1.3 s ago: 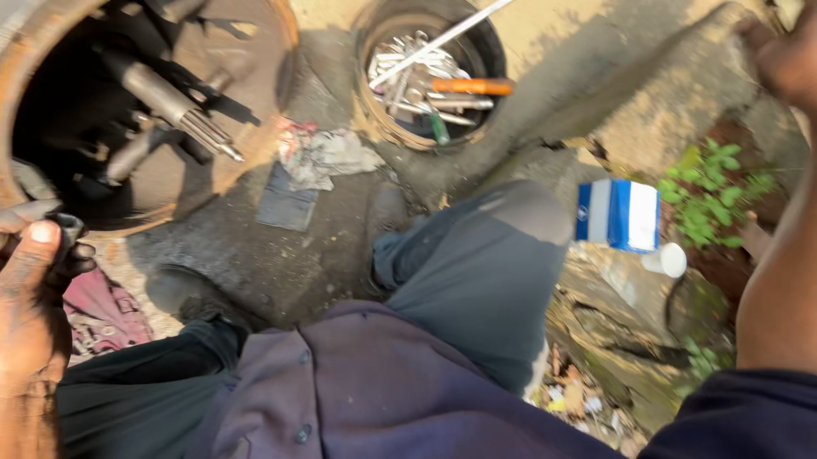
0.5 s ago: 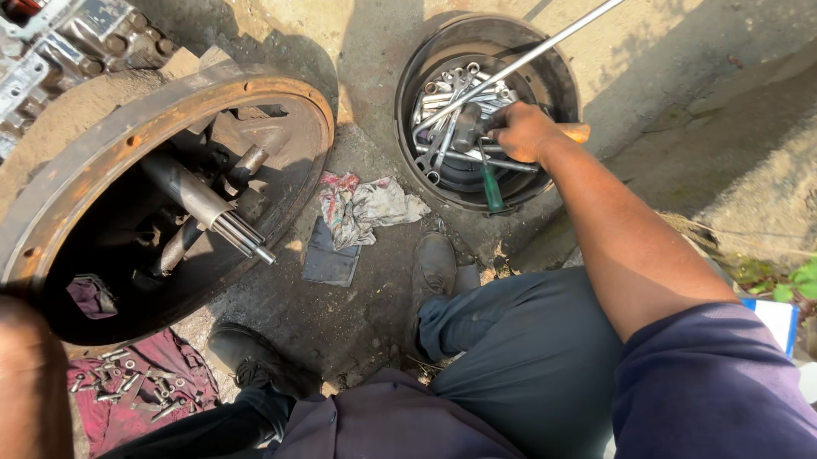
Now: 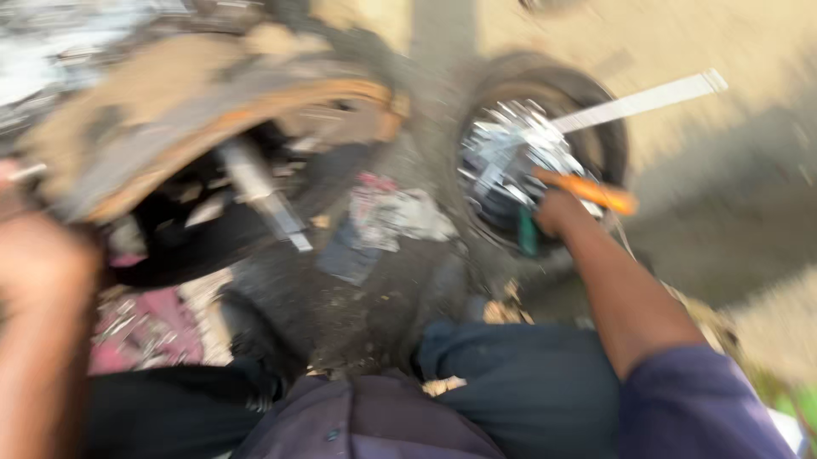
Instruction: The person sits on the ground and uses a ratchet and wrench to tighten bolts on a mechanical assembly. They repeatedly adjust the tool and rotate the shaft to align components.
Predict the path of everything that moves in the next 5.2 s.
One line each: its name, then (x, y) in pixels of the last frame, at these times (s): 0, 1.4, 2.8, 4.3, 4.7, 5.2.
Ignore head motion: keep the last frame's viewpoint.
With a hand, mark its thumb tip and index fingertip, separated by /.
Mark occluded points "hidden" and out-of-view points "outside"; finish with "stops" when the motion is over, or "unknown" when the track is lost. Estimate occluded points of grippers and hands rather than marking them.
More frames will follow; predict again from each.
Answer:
small steel socket: hidden (233, 270) hidden (188, 335) (167, 358) (260, 286)
steel socket extension bar: hidden (552, 298) (199, 369) (309, 416) (274, 410) (308, 356)
right hand: (541, 214)/(548, 214) (680, 275)/(658, 253) (240, 415)/(234, 358) outside/(281, 417) outside/(276, 422) (509, 247)/(508, 231)

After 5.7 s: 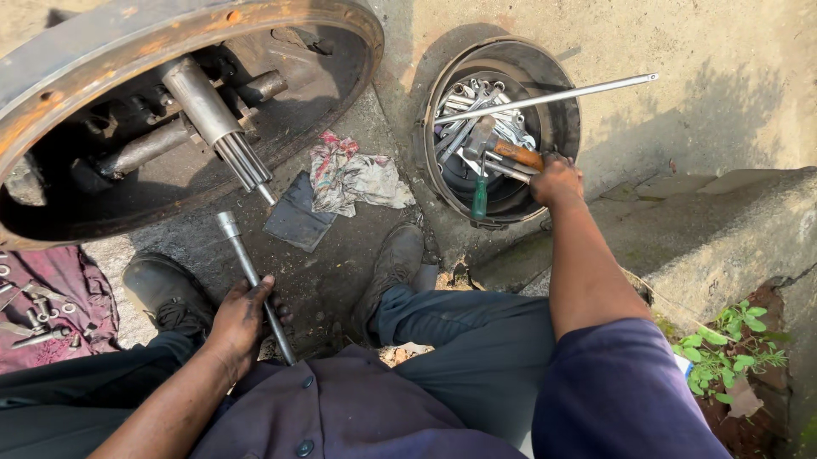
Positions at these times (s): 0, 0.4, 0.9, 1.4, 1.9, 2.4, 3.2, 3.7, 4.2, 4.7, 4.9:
small steel socket: (227, 223) (224, 221) (248, 221) (251, 206) (208, 231) (165, 252) (183, 257) (161, 278) (147, 261) (253, 267) (281, 302)
steel socket extension bar: (260, 296) (256, 288) (265, 280) (276, 278) (241, 295) (201, 307) (279, 302) (279, 306) (273, 314) (305, 298) (313, 315)
ratchet with black grip: hidden hidden hidden (502, 200) (560, 242) (436, 385) (427, 396) (413, 392) (434, 320) (429, 326) (424, 324)
hammer with orange handle: (517, 153) (469, 164) stops
left hand: (271, 278)/(271, 284) (267, 275)/(268, 281) (281, 275)/(280, 295) (282, 261)/(278, 277) (234, 272)/(242, 272) (193, 277)/(199, 286) (255, 281)/(270, 278) (262, 282)/(273, 287) (259, 295)/(285, 305) (324, 292)/(337, 300) (330, 311)/(343, 310)
right hand: (538, 173)/(547, 152) (549, 171)/(545, 164) (516, 166)/(530, 155) (516, 180)/(510, 178) (570, 261)/(581, 248) (445, 366)/(431, 367) (422, 396)/(383, 405) (372, 423)/(359, 398) (434, 310)/(409, 334) (441, 313)/(409, 329) (430, 324)/(398, 314)

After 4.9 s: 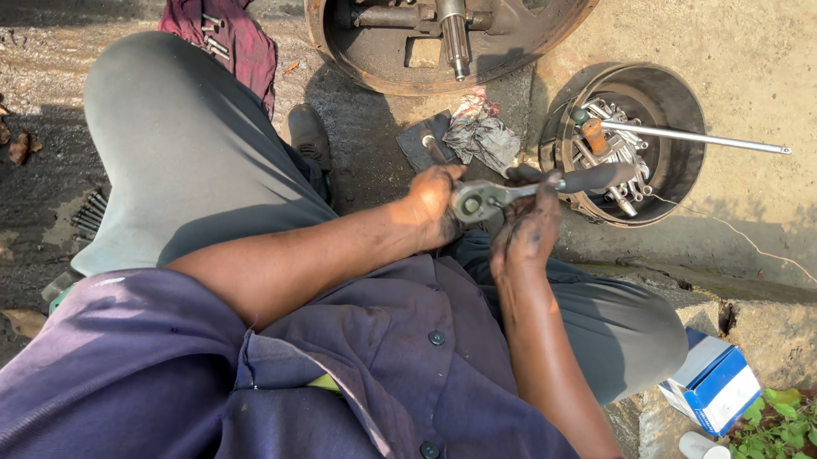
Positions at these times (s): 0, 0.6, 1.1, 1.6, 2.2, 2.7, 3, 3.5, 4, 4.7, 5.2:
small steel socket: (428, 138) (388, 146) (413, 104) (423, 46) (447, 12) (455, 9) outside hidden hidden hidden hidden
steel socket extension bar: (442, 163) (412, 174) (436, 149) (442, 129) (455, 112) (462, 112) (458, 106) (399, 61) (395, 50) (397, 27) (389, 9)
ratchet with black grip: (544, 187) (443, 226) (471, 229) (503, 231) (496, 230) (484, 235) (480, 226) (494, 158) (485, 102) (456, 70) (435, 44)
left hand: (456, 167)/(467, 170) (417, 162)/(429, 172) (456, 151)/(455, 171) (471, 168)/(456, 178) (470, 183)/(466, 177) (468, 181)/(473, 178) (466, 184)/(464, 180) (399, 84)/(404, 111) (399, 41)/(404, 73) (390, 33)/(415, 60) (375, 40)/(393, 50)
right hand: (555, 181)/(522, 177) (443, 222)/(426, 222) (456, 217)/(452, 212) (456, 228)/(483, 209) (457, 228)/(482, 210) (469, 230)/(463, 222) (446, 217)/(466, 205) (403, 158)/(436, 152) (414, 113)/(433, 109) (413, 92)/(416, 72) (406, 62)/(416, 56)

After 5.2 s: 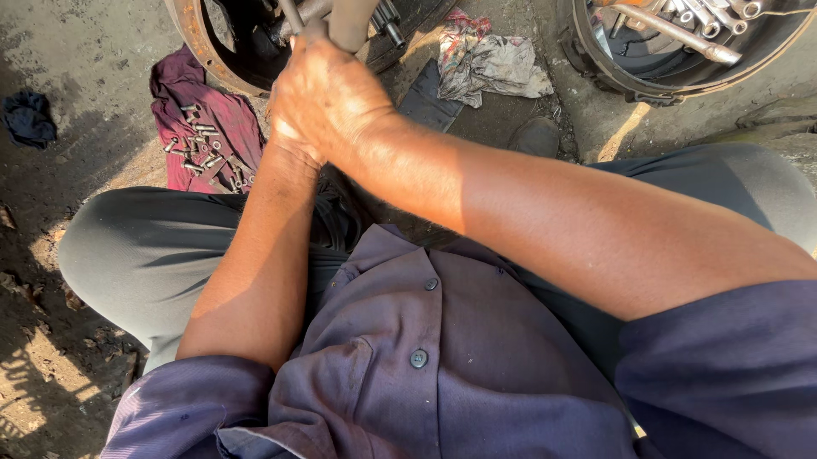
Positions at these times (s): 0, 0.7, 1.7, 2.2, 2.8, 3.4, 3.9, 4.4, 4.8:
steel socket extension bar: (294, 18) (305, 1) (342, 5) outside outside (333, 5) (332, 5) (319, 4) (326, 2)
ratchet with black grip: (342, 38) (377, 108) (399, 106) (408, 80) (454, 30) (450, 29) (448, 33) (434, 27) (438, 32)
left hand: (301, 58)/(322, 57) (325, 5)/(338, 23) (357, 6)/(368, 16) outside/(362, 15) (342, 1)/(363, 18) (340, 0)/(355, 20) outside/(354, 8) outside/(342, 12) outside/(344, 6)
right hand: (325, 80)/(332, 65) (360, 120)/(359, 99) (377, 99)/(378, 110) (406, 59)/(398, 61) (440, 4)/(418, 33) outside/(434, 18) outside/(431, 6) outside/(403, 1) outside/(417, 1)

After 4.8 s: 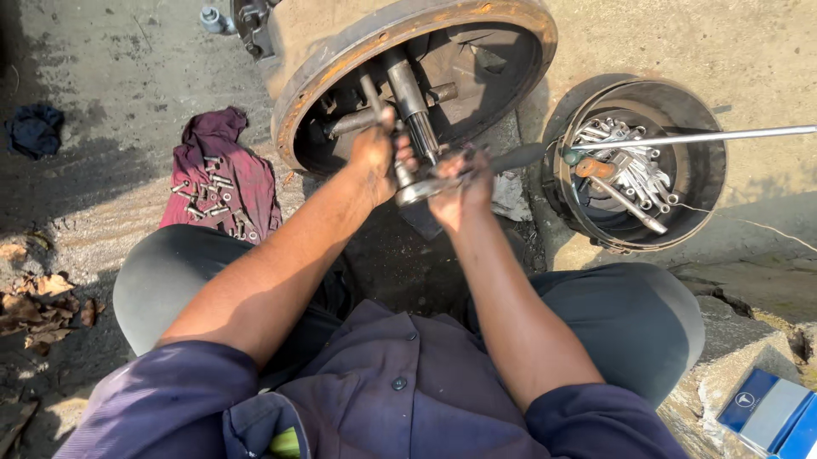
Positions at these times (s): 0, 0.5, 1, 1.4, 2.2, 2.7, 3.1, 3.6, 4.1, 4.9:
steel socket extension bar: (383, 125) (381, 126) (377, 128) (395, 120) (372, 118) (366, 113) (375, 111) (378, 108) (374, 107) (364, 115)
ratchet with black grip: (472, 173) (476, 173) (471, 172) (487, 158) (344, 200) (323, 191) (344, 188) (358, 179) (357, 163) (419, 160)
left hand: (387, 112)/(396, 131) (385, 108)/(395, 131) (382, 116)/(396, 129) (394, 115)/(408, 136) (390, 116)/(394, 137) (376, 119)/(387, 137) (389, 123)/(401, 130) (394, 120)/(406, 134) (400, 134)/(408, 132) (384, 142)/(399, 155)
right hand: (481, 130)/(462, 150) (488, 131)/(470, 142) (466, 130)/(449, 140) (481, 128)/(469, 137) (384, 171)/(379, 169) (356, 180)/(351, 168) (388, 166)/(383, 164) (402, 154)/(400, 156) (375, 176)/(365, 167) (383, 140)/(391, 156)

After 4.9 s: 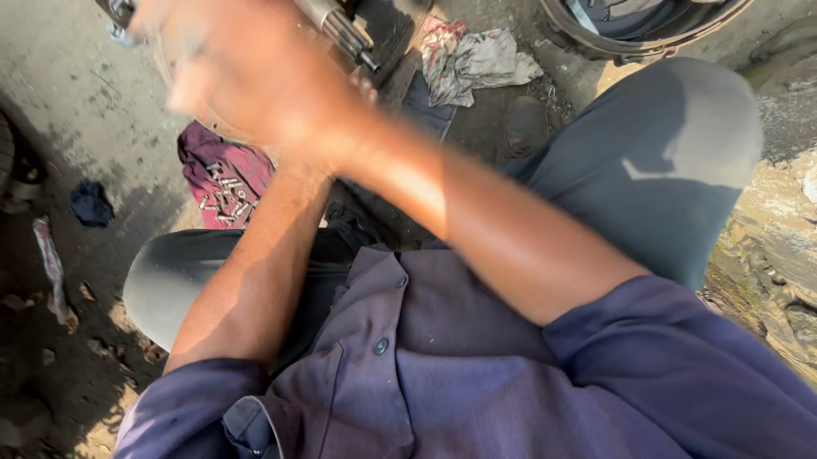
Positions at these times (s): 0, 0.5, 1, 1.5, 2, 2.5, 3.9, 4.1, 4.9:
ratchet with black grip: (344, 64) (384, 42) (409, 26) (411, 13) (316, 23) hidden hidden (406, 26) (410, 62)
left hand: (311, 65)/(336, 72) (301, 73)/(314, 80) (308, 71)/(317, 74) (317, 58)/(324, 73) (320, 64)/(334, 70) (299, 39)/(319, 40) (305, 61)/(316, 63) (297, 55)/(308, 56) (306, 52)/(310, 47)
right hand: (189, 55)/(215, 70) outside outside outside outside (181, 66)/(158, 22) unknown

